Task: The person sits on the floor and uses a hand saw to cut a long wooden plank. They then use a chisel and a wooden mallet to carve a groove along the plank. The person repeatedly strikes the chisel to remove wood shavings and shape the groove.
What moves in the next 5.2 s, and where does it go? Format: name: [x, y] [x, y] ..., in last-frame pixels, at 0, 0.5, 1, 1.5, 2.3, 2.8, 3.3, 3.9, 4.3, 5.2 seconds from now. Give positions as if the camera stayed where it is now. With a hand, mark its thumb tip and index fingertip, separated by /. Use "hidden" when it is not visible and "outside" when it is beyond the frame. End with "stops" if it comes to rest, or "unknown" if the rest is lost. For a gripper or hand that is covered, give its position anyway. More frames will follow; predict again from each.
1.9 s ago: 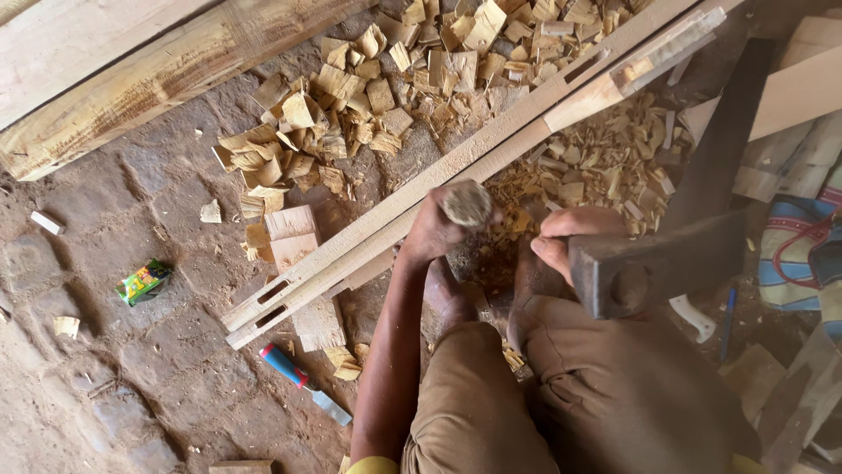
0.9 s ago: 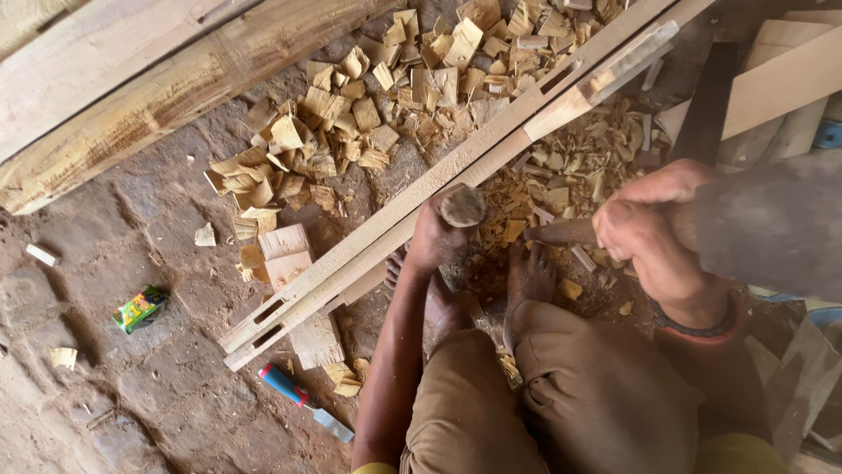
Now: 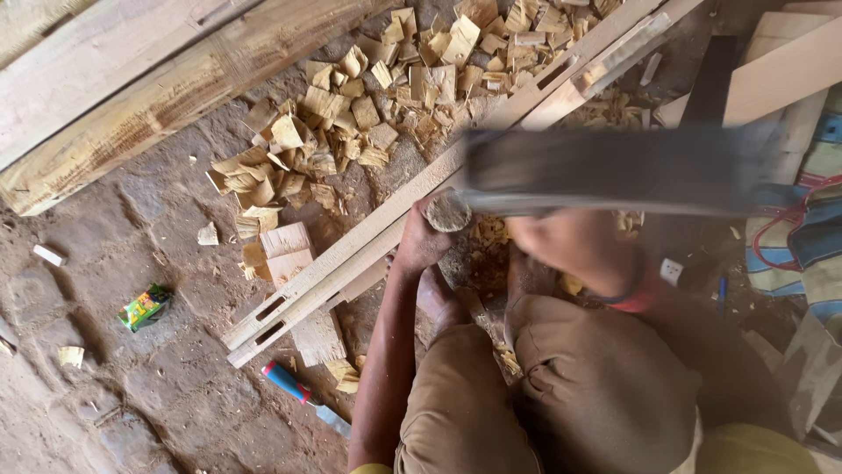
steel adze hammer with wooden handle: [592, 171] [576, 198] [531, 205] [593, 214] [590, 209] [515, 139] [511, 110] [538, 147] [530, 160] [520, 140]
chisel with round wooden handle: [445, 217] [403, 218] [423, 222] [441, 226] [344, 300] [344, 310] [343, 305] [364, 313] [373, 310] [364, 299]
short flat wooden board: [366, 280] [366, 280] [366, 280] [366, 280] [346, 287] [337, 289] [390, 251] [415, 279] [417, 274] [405, 259]
left hand: [469, 230]/[448, 191] [437, 204]/[435, 206] [469, 241]/[459, 203] [469, 244]/[451, 205] [388, 260]/[383, 268] [370, 259]/[375, 261] [374, 267]/[384, 272] [397, 283]/[392, 270] [425, 296]/[397, 257] [406, 263]/[400, 266]
right hand: [513, 191]/[509, 184] [522, 244]/[530, 215] [504, 228]/[511, 220] [531, 230]/[533, 212] [511, 207]/[518, 202] [436, 162]/[447, 159] [435, 151]/[439, 153] [449, 179]/[457, 184] [440, 184]/[462, 198] [440, 170]/[447, 177]

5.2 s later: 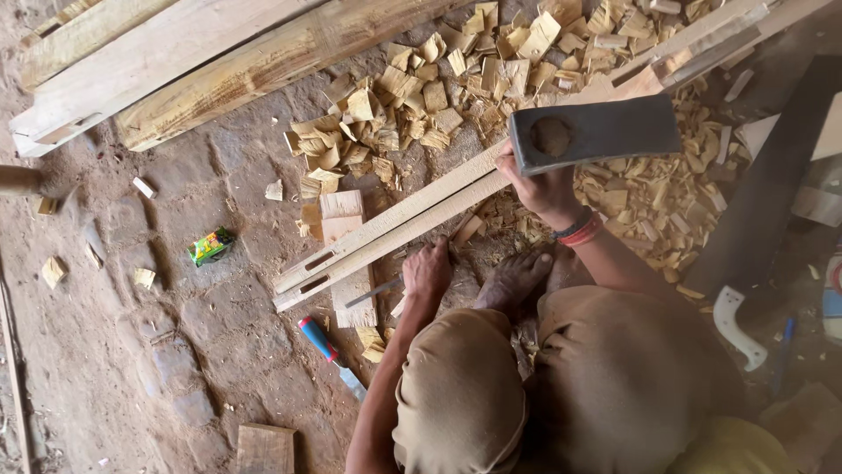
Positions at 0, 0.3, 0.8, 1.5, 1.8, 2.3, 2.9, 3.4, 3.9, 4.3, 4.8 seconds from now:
steel adze hammer with wooden handle: [588, 133] [590, 121] [580, 100] [593, 93] [599, 97] [610, 100] [625, 107] [630, 113] [655, 143] [643, 138] [610, 202]
chisel with round wooden handle: [404, 278] [398, 283] [388, 294] [388, 285] [390, 289] [391, 294] [389, 287] [389, 298] [388, 301] [387, 299] [405, 259]
short flat wooden board: [450, 245] [446, 247] [438, 245] [432, 251] [425, 252] [424, 258] [424, 257] [393, 271] stops
left hand: [450, 251]/[444, 253] [439, 253]/[439, 255] [423, 255]/[417, 254] [423, 252]/[421, 254] [412, 259]/[413, 242] [418, 256]/[415, 243] [415, 257]/[421, 259] [422, 258]/[419, 254] [418, 259]/[417, 255] [441, 255]/[435, 253] [455, 234]/[435, 206]
right hand: [503, 154]/[508, 161] [507, 143]/[508, 148] [505, 130]/[508, 120] [513, 124]/[512, 119] [515, 129]/[516, 127] [520, 134]/[520, 132] [530, 137]/[528, 139] [532, 141]/[532, 144] [556, 157]/[556, 163] [544, 161]/[547, 169] [521, 193]/[530, 198]

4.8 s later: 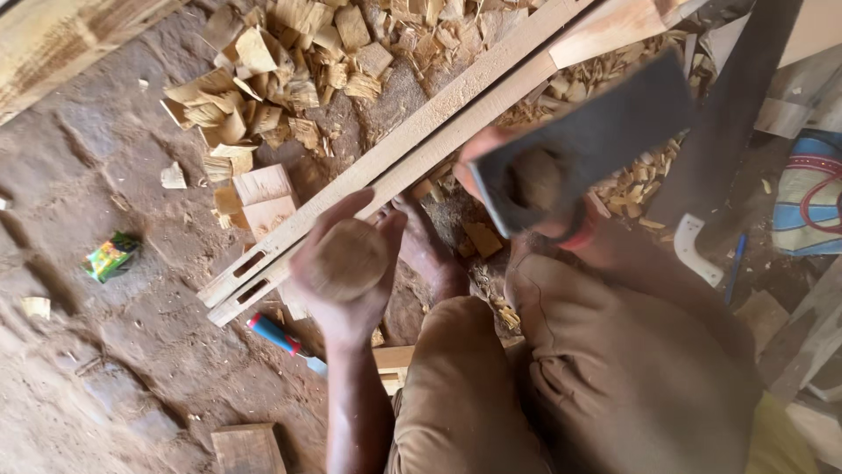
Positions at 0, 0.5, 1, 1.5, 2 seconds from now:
steel adze hammer with wooden handle: [576, 149] [655, 175] [657, 162] [665, 158] [659, 195]
chisel with round wooden handle: [345, 263] [424, 201] [427, 198] [453, 196] [472, 198]
left hand: [402, 220]/[370, 191] [470, 189]/[459, 169] [473, 188]/[461, 172] [487, 198]/[479, 169] [486, 212]/[486, 163]
right hand: [472, 147]/[483, 152] [500, 150]/[510, 159] [516, 145]/[526, 141] [527, 141]/[532, 132] [517, 181]/[521, 177]

